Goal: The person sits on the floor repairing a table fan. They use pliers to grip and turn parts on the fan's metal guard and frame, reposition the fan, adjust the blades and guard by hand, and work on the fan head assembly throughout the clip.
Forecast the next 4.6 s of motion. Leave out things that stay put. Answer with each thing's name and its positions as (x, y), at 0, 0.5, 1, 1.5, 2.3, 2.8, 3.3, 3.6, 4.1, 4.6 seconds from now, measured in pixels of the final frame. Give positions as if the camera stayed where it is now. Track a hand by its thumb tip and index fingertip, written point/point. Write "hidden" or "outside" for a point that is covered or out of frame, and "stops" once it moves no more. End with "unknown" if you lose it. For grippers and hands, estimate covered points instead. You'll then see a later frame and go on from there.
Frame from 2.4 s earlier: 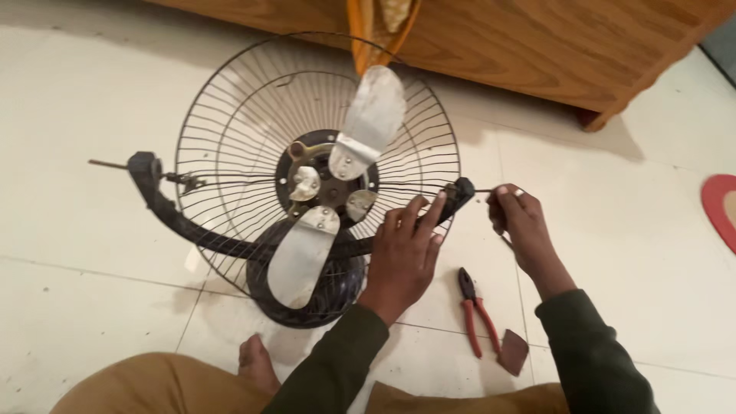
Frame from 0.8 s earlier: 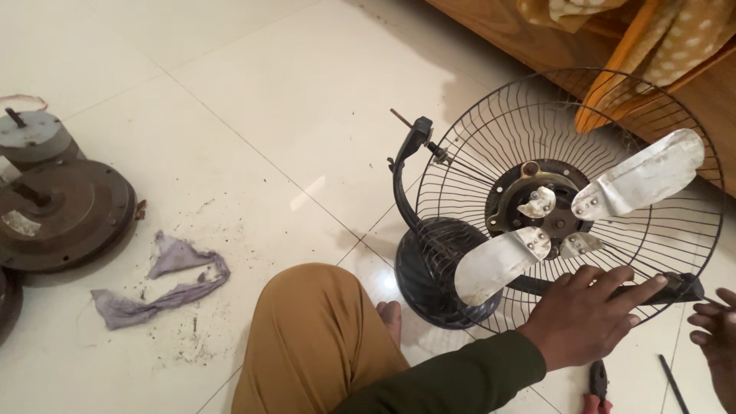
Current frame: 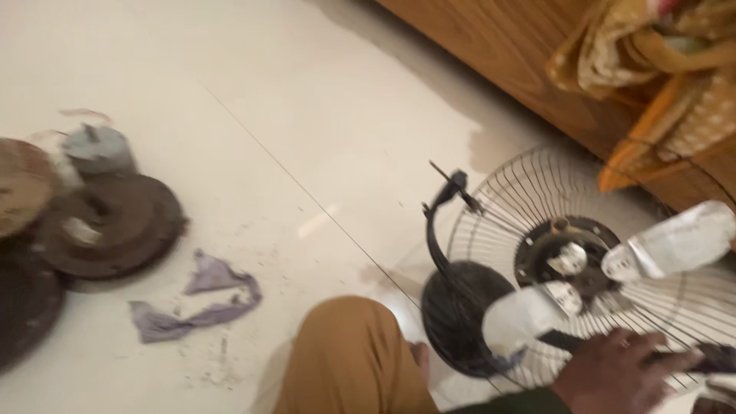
black table fan with wire guard: (558, 270) (548, 274) (543, 285) (544, 277) (589, 326) (589, 326) (566, 304) (619, 341) (565, 285) (566, 272)
left hand: (675, 389)/(698, 351) outside/(698, 395) outside (482, 292)/(434, 257) (403, 334)/(396, 333) (346, 238)/(336, 215) (458, 257)/(453, 250) (482, 354)/(470, 321) (482, 412)/(516, 359) (506, 371)/(523, 324)
right hand: (711, 343)/(725, 347) (604, 363)/(635, 356) outside/(516, 406) outside outside outside outside outside outside outside

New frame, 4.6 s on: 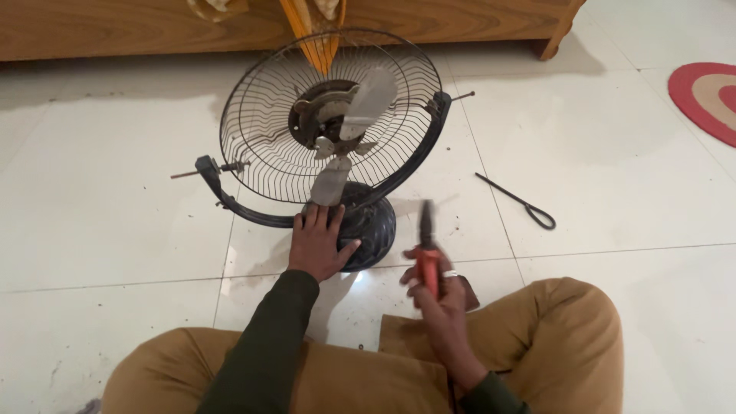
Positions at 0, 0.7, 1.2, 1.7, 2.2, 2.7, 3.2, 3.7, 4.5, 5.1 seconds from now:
black table fan with wire guard: (333, 144) (331, 151) (334, 151) (336, 153) (346, 151) (342, 154) (357, 153) (364, 148) stops
red-handled pliers: (428, 253) (448, 153) (406, 154) (425, 153) (449, 123) (405, 199) (331, 238) (283, 207) (257, 199) (272, 197)
left hand: (356, 244)/(339, 204) (350, 242)/(335, 207) (351, 242)/(335, 210) (352, 243)/(335, 213) (355, 242)/(337, 212) (355, 243)/(339, 213) (354, 257)/(345, 220) (314, 221)/(335, 204) (306, 232)/(331, 213) (302, 228)/(326, 205)
right hand: (417, 286)/(416, 253) (442, 186)/(452, 175) (429, 169)/(427, 168) (443, 172)/(437, 177) (447, 150)/(445, 159) (419, 225)/(422, 220) (351, 255)/(346, 249) (283, 224)/(278, 230) (272, 238)/(272, 205) (296, 234)/(291, 211)

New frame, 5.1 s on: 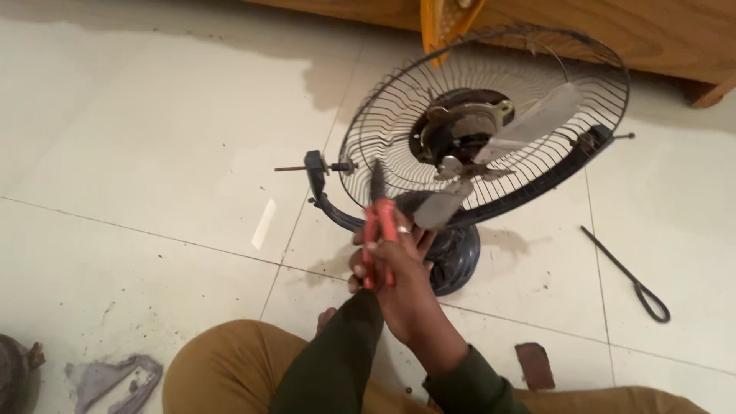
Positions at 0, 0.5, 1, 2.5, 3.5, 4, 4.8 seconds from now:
black table fan with wire guard: (462, 159) (461, 153) (461, 154) (455, 155) (456, 149) (457, 148) (449, 149)
red-handled pliers: (379, 219) (396, 214) (388, 222) (335, 208) (331, 204) (481, 360) (489, 335)
left hand: (374, 235)/(403, 213) (373, 222)/(401, 198) (371, 236)/(397, 203) (381, 228)/(396, 201) (430, 254)/(435, 224) (431, 248)/(430, 215) (430, 243)/(425, 206)
right hand: (377, 251)/(374, 219) (394, 247)/(397, 217) (387, 236)/(386, 215) (341, 252)/(346, 210) (339, 238)/(334, 220) (471, 346)/(486, 313) (426, 235)/(439, 205)

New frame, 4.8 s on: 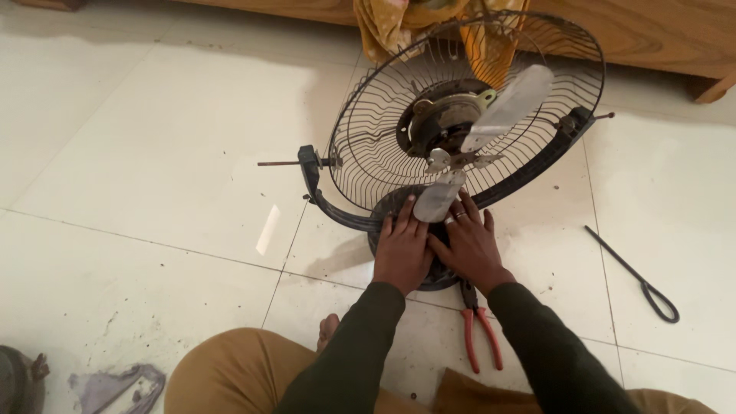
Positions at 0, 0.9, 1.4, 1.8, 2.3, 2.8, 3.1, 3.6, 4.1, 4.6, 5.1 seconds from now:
black table fan with wire guard: (449, 152) (449, 186) (448, 186) (446, 187) (446, 186) (432, 184) (427, 181) (422, 179) (425, 184) (423, 183) (419, 187)
left hand: (432, 247)/(426, 209) (411, 303)/(403, 251) (336, 196)/(278, 179) (324, 185)/(304, 176) (347, 175)/(298, 173) (324, 175)/(271, 172) (320, 175)/(270, 173) (313, 176)/(267, 173) (309, 183)/(268, 172) (300, 199)/(268, 176) (246, 137)/(285, 163)
right hand: (428, 239)/(441, 208) (415, 280)/(436, 252) (414, 277)/(436, 249) (412, 292)/(432, 252) (409, 292)/(433, 247) (388, 294)/(416, 251) (390, 302)/(415, 258) (419, 282)/(419, 279) (312, 190)/(311, 175) (307, 199)/(305, 177) (282, 212)/(297, 182)

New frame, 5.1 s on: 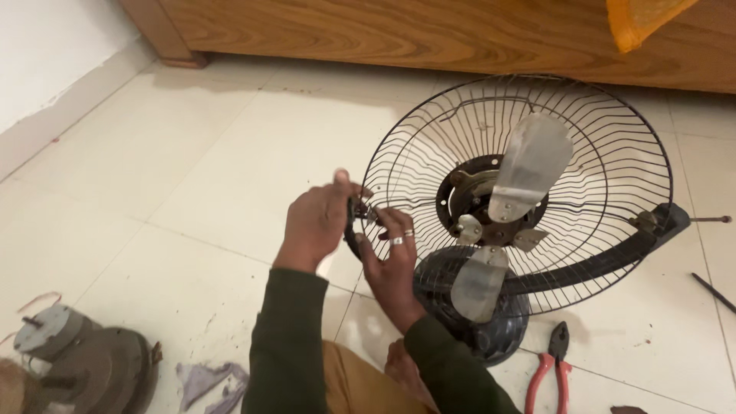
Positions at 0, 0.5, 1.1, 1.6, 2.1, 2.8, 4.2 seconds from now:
red-handled pliers: (552, 367) (552, 367) (552, 367) (552, 367) (552, 367) (546, 357) (377, 257)
left hand: (338, 169)/(366, 192) (356, 183)/(373, 198) (343, 182)/(354, 165) (354, 239)/(316, 228) (366, 223)/(344, 210) (371, 207)/(344, 195) (386, 205)/(354, 195)
right hand: (360, 236)/(376, 209) (354, 242)/(368, 212) (334, 265)/(364, 216) (355, 260)/(362, 216) (372, 259)/(378, 210) (531, 375)/(567, 358) (430, 248)/(402, 247)

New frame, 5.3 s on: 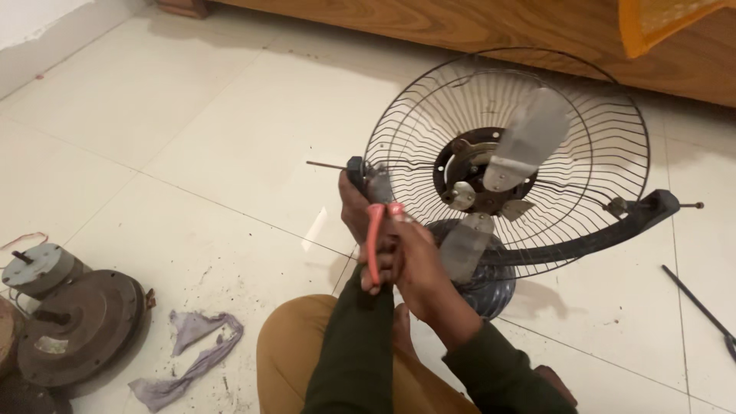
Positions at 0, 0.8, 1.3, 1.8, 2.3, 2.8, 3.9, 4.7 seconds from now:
red-handled pliers: (382, 222) (414, 220) (407, 223) (418, 260) (445, 297) (423, 223) (448, 232) (426, 277)
left hand: (387, 180)/(358, 167) (377, 178)/(353, 166) (373, 182)/(350, 171) (376, 178)/(352, 166) (375, 176)/(352, 165) (376, 179)/(350, 168) (395, 205)/(365, 169) (397, 126)/(414, 140)
right hand: (401, 216)/(372, 217) (422, 211)/(393, 211) (415, 219)/(387, 223) (425, 261)/(405, 270) (441, 301)/(433, 300) (407, 250)/(425, 221) (443, 242)/(443, 224) (427, 286)/(424, 271)

